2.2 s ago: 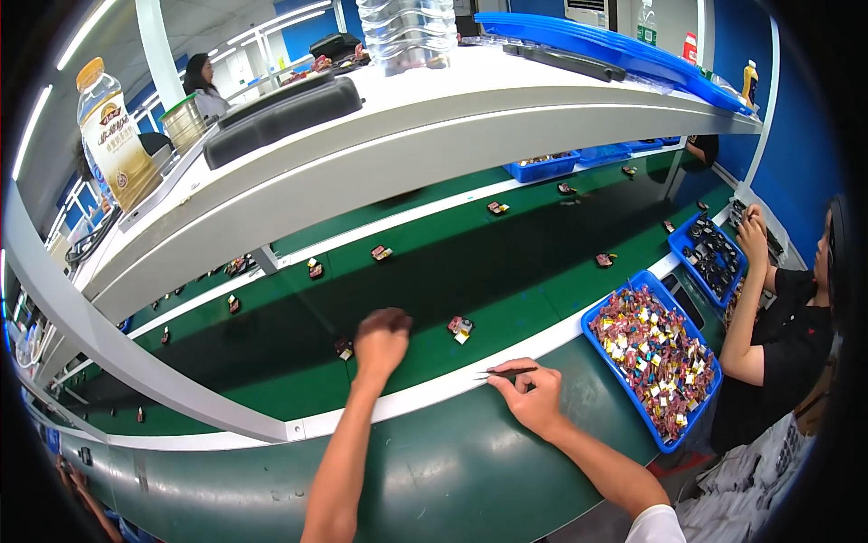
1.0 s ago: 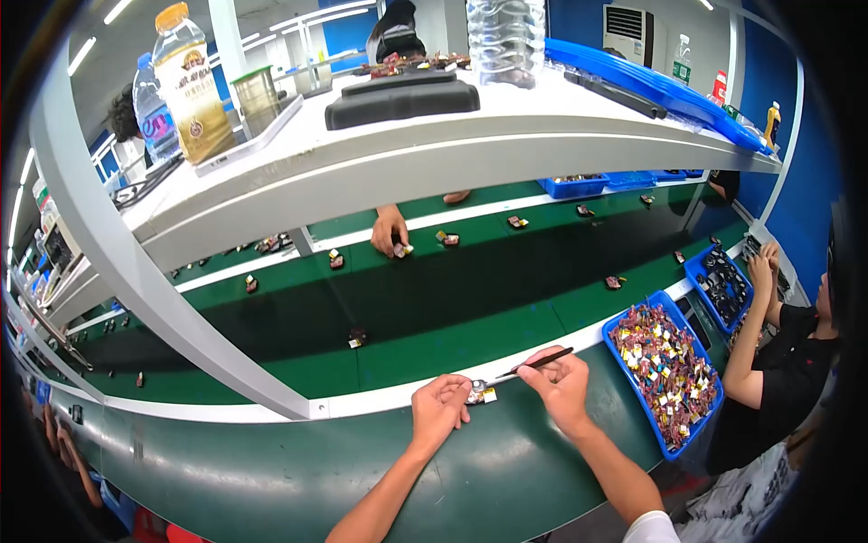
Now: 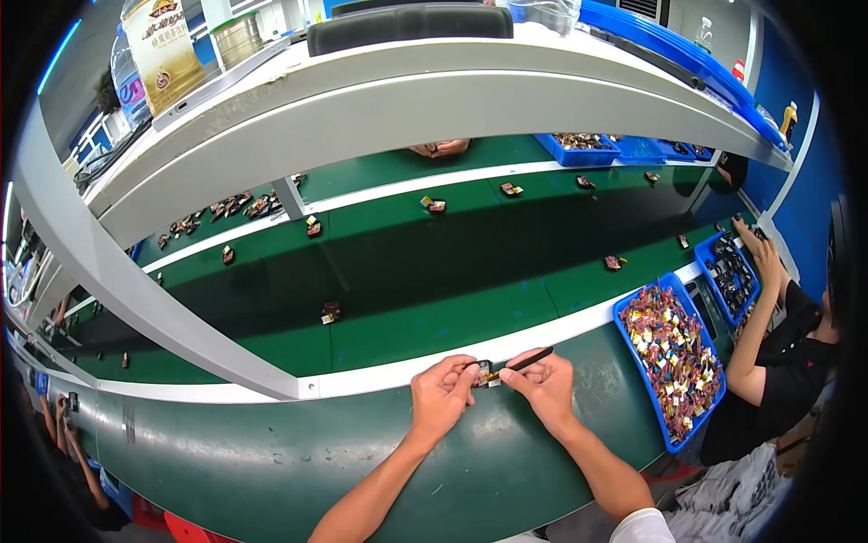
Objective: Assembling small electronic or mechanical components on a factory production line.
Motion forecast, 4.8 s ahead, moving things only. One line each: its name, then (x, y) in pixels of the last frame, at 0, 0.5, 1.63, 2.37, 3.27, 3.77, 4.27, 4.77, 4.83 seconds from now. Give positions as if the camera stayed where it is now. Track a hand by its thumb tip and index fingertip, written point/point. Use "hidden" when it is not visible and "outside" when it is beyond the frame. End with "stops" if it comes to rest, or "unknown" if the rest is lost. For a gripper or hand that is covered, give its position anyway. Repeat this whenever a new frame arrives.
black tweezers: (523, 362) (521, 363) (518, 364) (520, 367) (517, 376) (516, 382) (516, 378) (512, 389) (513, 394)
right hand: (503, 371)/(510, 365) (503, 370)/(508, 366) (499, 374)/(505, 364) (499, 374)/(506, 366) (493, 381)/(499, 378) (492, 384)/(494, 382) (493, 382)/(501, 378) (490, 390)/(493, 387) (492, 390)/(494, 389)

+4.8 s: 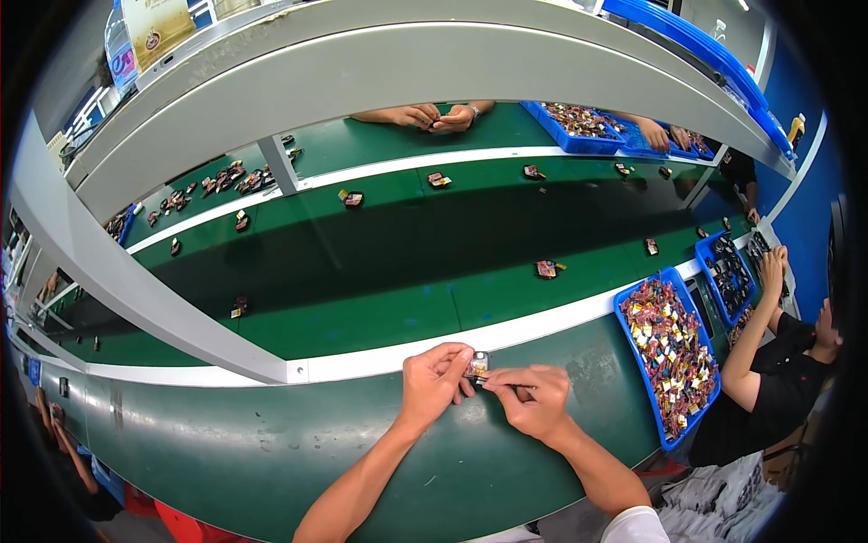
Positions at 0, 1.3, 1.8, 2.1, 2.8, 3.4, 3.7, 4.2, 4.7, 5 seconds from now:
black tweezers: (515, 386) (507, 371) (510, 365) (524, 351) (529, 348) stops
small black module with yellow-taped battery: (477, 367) (312, 301) stops
small black module with yellow-taped battery: (547, 269) (547, 269) (536, 279) (515, 338) (496, 345) stops
left hand: (468, 353)/(473, 353) (471, 267)/(467, 268) (495, 276)/(479, 279) (468, 330)/(463, 329) (482, 344)/(477, 341) (485, 347)/(483, 341) stops
right hand: (494, 380)/(496, 380) (496, 369)/(504, 365) (495, 370)/(504, 364) (502, 358)/(512, 352) (506, 356)/(516, 348) (514, 354)/(517, 348) stops

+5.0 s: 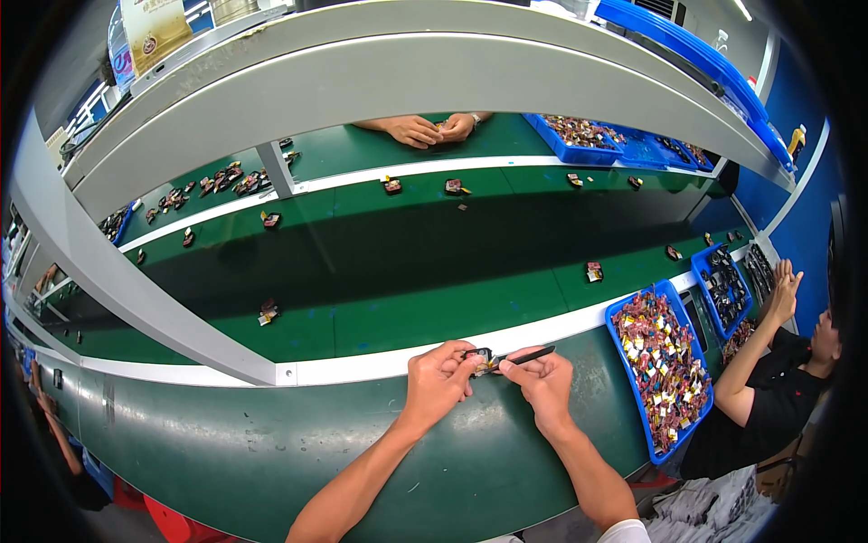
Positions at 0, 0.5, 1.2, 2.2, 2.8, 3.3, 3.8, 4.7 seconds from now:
black tweezers: (523, 357) (523, 358) (517, 365) (518, 365) (523, 365) (519, 369) (521, 368) (514, 385)
right hand: (506, 366)/(509, 360) (505, 366)/(509, 360) (495, 372)/(503, 364) (497, 372)/(503, 366) (500, 368)/(506, 364) (496, 373)/(504, 367) (496, 373)/(503, 368) (492, 383)/(496, 382)

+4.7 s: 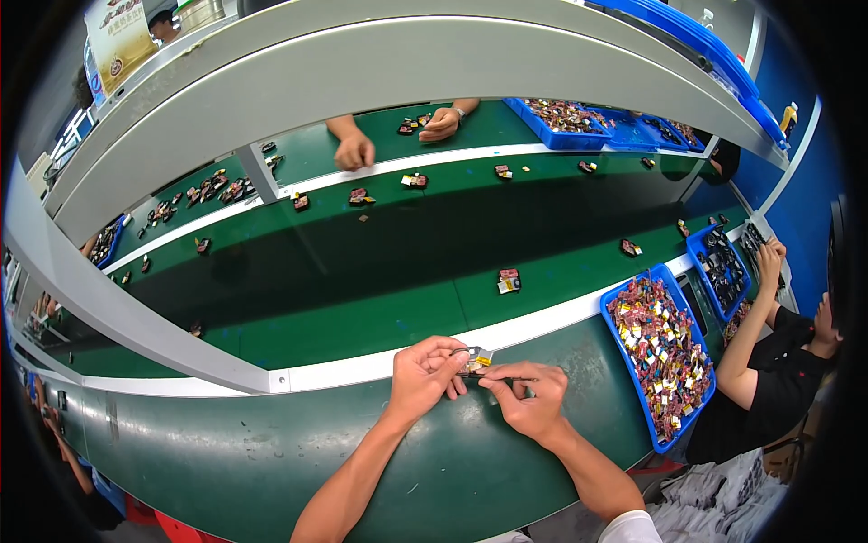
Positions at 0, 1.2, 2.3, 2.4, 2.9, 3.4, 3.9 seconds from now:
black tweezers: (510, 379) (506, 364) (515, 352) (519, 352) (514, 355) (519, 349) (520, 349)
small black module with yellow-taped battery: (476, 360) (334, 299) stops
small black module with yellow-taped battery: (509, 281) (509, 281) (471, 343) (476, 346) (476, 351) (482, 353) (484, 351)
left hand: (464, 354)/(466, 349) (330, 270)/(322, 272) (449, 333)/(449, 323) (454, 339)/(455, 331) (465, 346)/(466, 337) (469, 351)/(471, 338) (470, 352)/(469, 337)
right hand: (487, 378)/(492, 376) (494, 366)/(502, 361) (495, 361)/(504, 353) (498, 358)/(506, 349) (495, 360)/(503, 353) (504, 357)/(507, 351) (505, 356)/(506, 351)

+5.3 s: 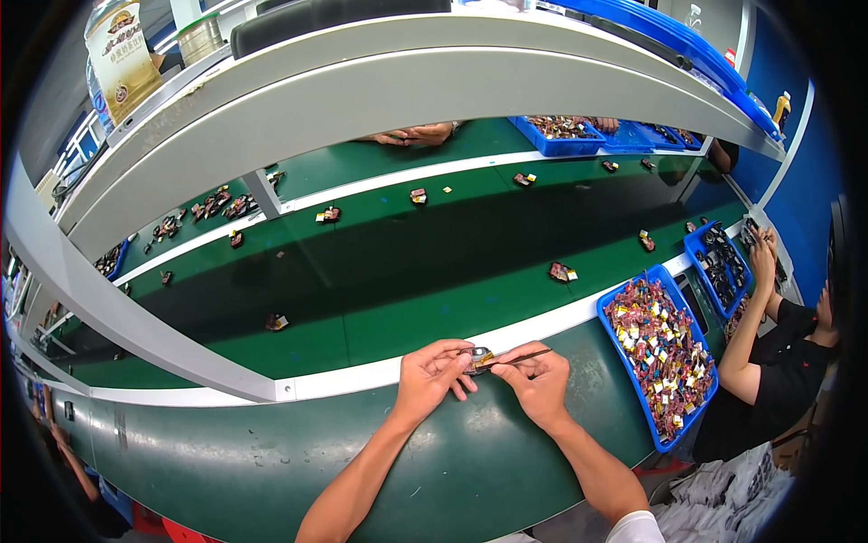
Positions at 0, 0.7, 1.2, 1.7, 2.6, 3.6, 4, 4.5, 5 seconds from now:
black tweezers: (518, 358) (516, 359) (512, 371) (505, 382) (504, 384) (491, 379) (502, 364) stops
small black module with yellow-taped battery: (480, 357) (474, 357) (475, 360) (474, 362) (475, 363) (468, 360) (376, 289) (341, 303) (341, 303)
small black module with yellow-taped battery: (562, 273) (562, 273) (562, 273) (562, 273) (562, 273) (562, 273) (562, 273) (562, 273) (511, 307)
left hand: (466, 355)/(473, 346) (460, 352)/(466, 344) (462, 353)/(469, 347) (468, 355)/(467, 354) (470, 361)/(469, 352) (464, 359)/(465, 353) (373, 286)/(368, 286) (453, 285)/(452, 285) (443, 298)/(437, 294)
right hand: (495, 364)/(501, 359) (495, 367)/(500, 360) (489, 374)/(494, 372) (485, 379)/(488, 379) (483, 380)/(487, 377) (480, 377)/(483, 376) (486, 363)/(492, 356) (482, 368)/(488, 363) (480, 367)/(487, 361)

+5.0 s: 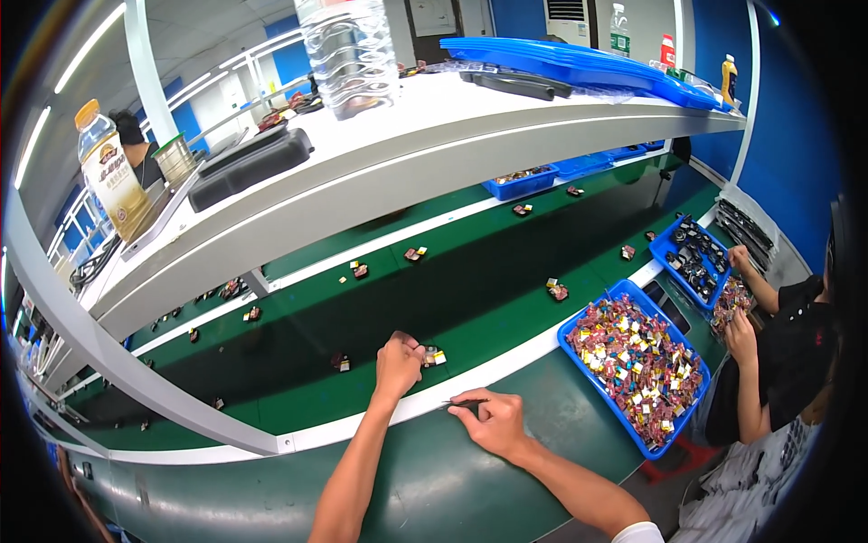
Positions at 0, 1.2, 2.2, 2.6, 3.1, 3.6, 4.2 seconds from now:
black tweezers: (468, 403) (489, 398) (494, 393) (493, 397) (492, 394) (489, 401) (485, 410)
small black module with yellow-taped battery: (430, 356) (413, 396) (422, 399) stops
left hand: (421, 349)/(416, 347) (443, 393)/(446, 392) (448, 394)/(454, 391) (445, 394)/(452, 390) (445, 395)/(451, 391) (443, 393)/(450, 392) (453, 400)/(454, 394)
right hand: (453, 407)/(459, 400) (475, 405)/(480, 398) (477, 402)/(483, 392) (474, 403)/(479, 397) (474, 402)/(479, 396) (471, 407)/(475, 403) (468, 412)/(469, 408)

